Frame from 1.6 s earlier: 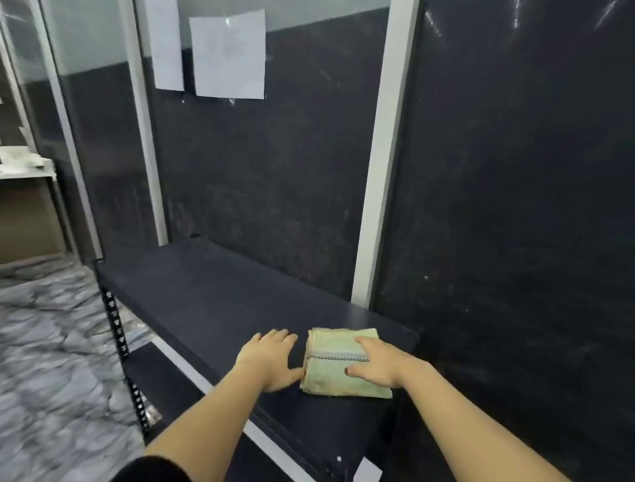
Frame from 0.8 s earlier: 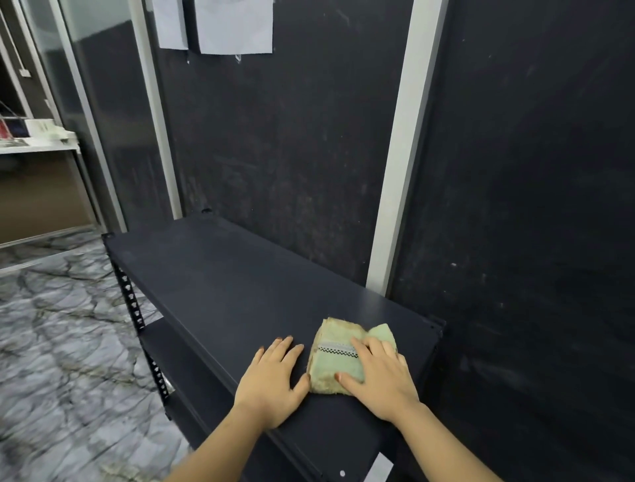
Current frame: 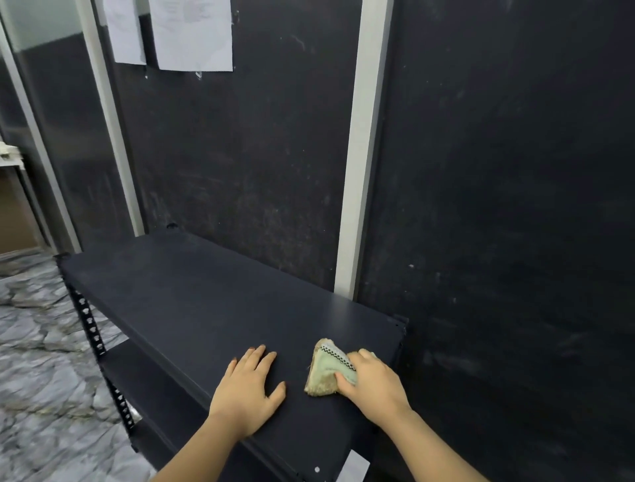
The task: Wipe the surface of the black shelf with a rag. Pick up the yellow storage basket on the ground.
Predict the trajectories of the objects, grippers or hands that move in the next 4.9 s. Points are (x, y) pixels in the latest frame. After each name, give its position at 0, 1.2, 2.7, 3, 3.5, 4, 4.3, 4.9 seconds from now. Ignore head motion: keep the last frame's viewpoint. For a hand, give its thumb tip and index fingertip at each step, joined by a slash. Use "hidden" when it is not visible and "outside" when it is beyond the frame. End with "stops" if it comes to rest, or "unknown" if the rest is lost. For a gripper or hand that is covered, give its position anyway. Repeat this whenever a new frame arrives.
light green rag with checkered stripe: (330, 368) outside outside outside outside outside outside outside
left hand: (286, 377)/(274, 345) (463, 480)/(454, 424) outside outside outside outside outside outside
right hand: (335, 369)/(343, 361) outside outside outside outside outside outside outside

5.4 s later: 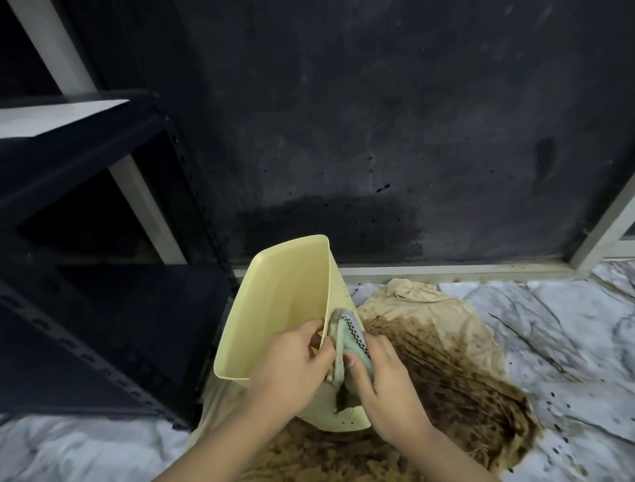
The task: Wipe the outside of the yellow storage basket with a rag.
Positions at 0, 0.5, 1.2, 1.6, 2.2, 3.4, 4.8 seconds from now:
light green rag with checkered stripe: (347, 344) (338, 348) (358, 386) (339, 352) (396, 386) (338, 372) (360, 392)
yellow plastic storage basket: (296, 333) (297, 343) (299, 348) (293, 346) (295, 350) (312, 358) (312, 364)
left hand: (337, 336)/(339, 334) (315, 343)/(328, 340) (316, 353)/(333, 347) (305, 357)/(324, 352) (307, 357)/(325, 340) (318, 343)/(338, 332) (306, 345)/(322, 332)
right hand: (347, 347)/(343, 328) (338, 354)/(336, 328) (355, 397)/(355, 378) (337, 354)/(337, 339) (396, 391)/(398, 384) (335, 379)/(334, 355) (358, 403)/(357, 384)

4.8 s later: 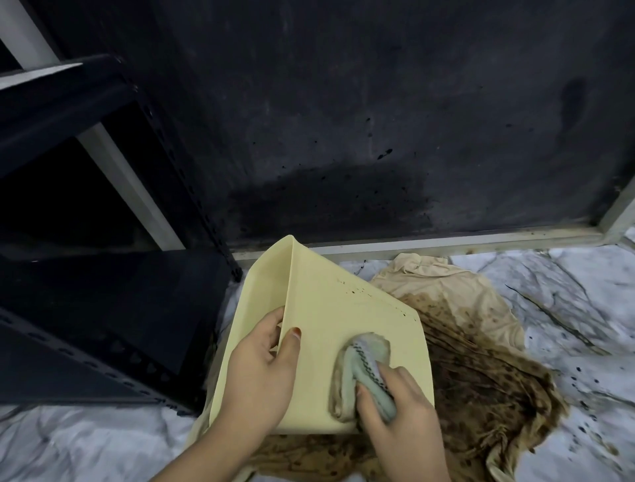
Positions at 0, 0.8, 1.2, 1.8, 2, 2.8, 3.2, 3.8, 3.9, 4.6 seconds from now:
light green rag with checkered stripe: (360, 376) (384, 302) (421, 349) (383, 387) (352, 363) (425, 318) (419, 358) (369, 299) (387, 292) (430, 384)
yellow plastic storage basket: (319, 343) (322, 343) (321, 344) (325, 357) (332, 351) (330, 354) (331, 354) (338, 356) (338, 354) (340, 360)
left hand: (296, 327)/(313, 312) (308, 332)/(325, 316) (300, 332)/(320, 301) (288, 304)/(306, 297) (309, 309)/(325, 301) (300, 318)/(317, 301) (304, 318)/(320, 307) (335, 323)/(351, 305) (330, 327)/(350, 307) (315, 290)/(319, 304)
right hand: (357, 388)/(357, 366) (386, 303)/(385, 305) (422, 353)/(421, 354) (377, 431)/(387, 409) (351, 371)/(354, 346) (428, 321)/(428, 321) (417, 366)/(419, 359) (368, 305)/(369, 295) (384, 294)/(383, 287) (426, 398)/(431, 384)

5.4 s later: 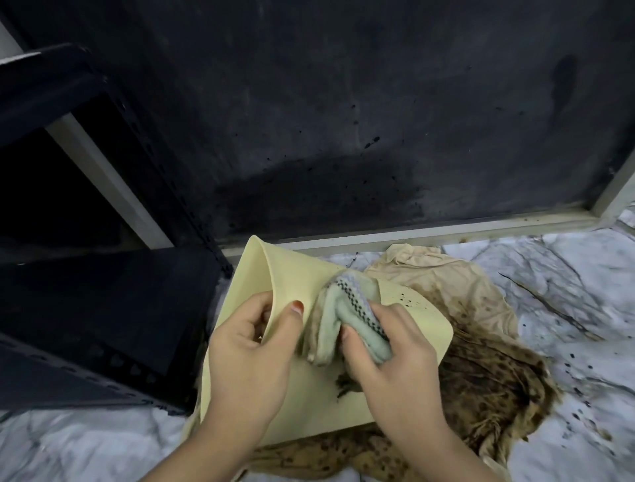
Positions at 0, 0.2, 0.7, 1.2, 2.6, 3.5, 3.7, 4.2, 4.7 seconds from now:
light green rag with checkered stripe: (344, 317) (359, 307) (442, 322) (372, 325) (433, 360) (396, 290) (434, 313) (367, 330) (378, 276)
yellow plastic storage basket: (317, 344) (316, 343) (311, 345) (318, 342) (316, 323) (311, 316) (311, 316) (315, 316) (315, 324)
left hand: (296, 300)/(308, 298) (294, 302)/(304, 302) (294, 308)/(308, 307) (315, 313)/(322, 314) (299, 303)/(307, 279) (302, 298)/(309, 269) (301, 297)/(306, 268) (307, 303)/(312, 270) (331, 322)/(337, 284)
right hand: (343, 329)/(345, 313) (363, 309)/(357, 308) (444, 324)/(443, 326) (374, 337)/(370, 327) (431, 374)/(438, 357) (401, 293)/(396, 292) (434, 316)/(437, 315) (365, 342)/(363, 330) (380, 279)/(374, 277)

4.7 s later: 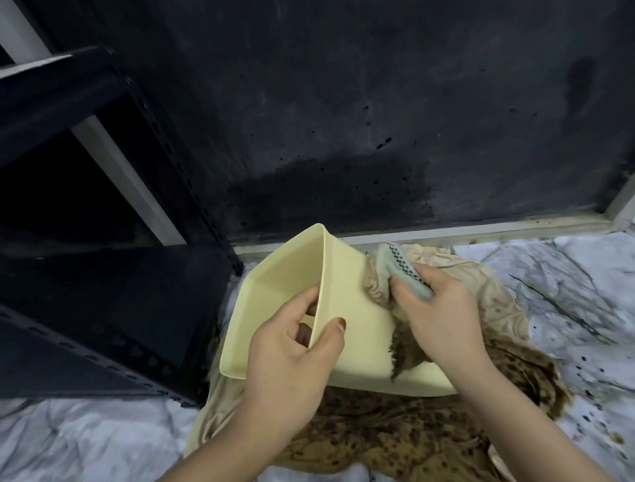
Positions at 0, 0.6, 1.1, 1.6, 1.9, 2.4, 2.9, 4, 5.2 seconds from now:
light green rag with checkered stripe: (392, 274) (466, 333) (452, 365) (360, 317) (389, 303) (458, 340) (463, 366) (348, 334) (343, 354)
yellow plastic storage basket: (333, 318) (336, 319) (350, 334) (348, 327) (340, 335) (344, 338) (346, 342) (321, 325) (322, 328)
left hand: (348, 316)/(354, 280) (319, 319)/(321, 276) (297, 278)/(295, 285) (301, 286)/(312, 289) (307, 301)/(316, 299) (307, 300)/(314, 296) (298, 288)/(315, 276) (310, 313)/(321, 308) (320, 343)/(331, 332)
right hand: (394, 276)/(388, 274) (467, 334)/(469, 335) (451, 380)/(463, 367) (361, 329)/(358, 305) (391, 303)/(386, 290) (460, 341)/(458, 333) (463, 372)/(467, 361) (350, 338)/(346, 326) (345, 367)/(341, 348)

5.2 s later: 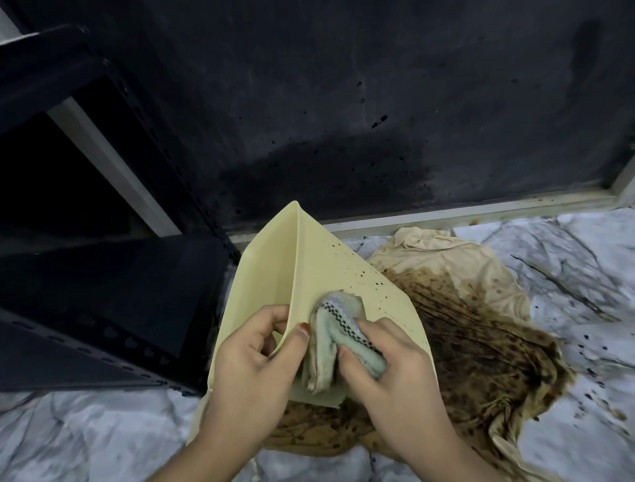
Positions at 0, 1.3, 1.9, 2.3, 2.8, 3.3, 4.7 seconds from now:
light green rag with checkered stripe: (336, 339) (378, 358) (385, 316) (422, 358) (349, 334) (410, 315) (358, 288)
yellow plastic storage basket: (314, 313) (316, 309) (316, 314) (318, 314) (324, 306) (319, 313) (318, 327)
left hand: (311, 328)/(323, 316) (295, 295)/(306, 292) (301, 312)/(310, 305) (303, 313)/(314, 304) (316, 316)/(322, 297) (303, 312)/(320, 293) (316, 302)/(328, 279)
right hand: (338, 352)/(335, 333) (378, 372)/(373, 349) (388, 319)/(387, 303) (423, 365)/(427, 352) (350, 347)/(342, 321) (413, 321)/(410, 313) (360, 291)/(355, 272)

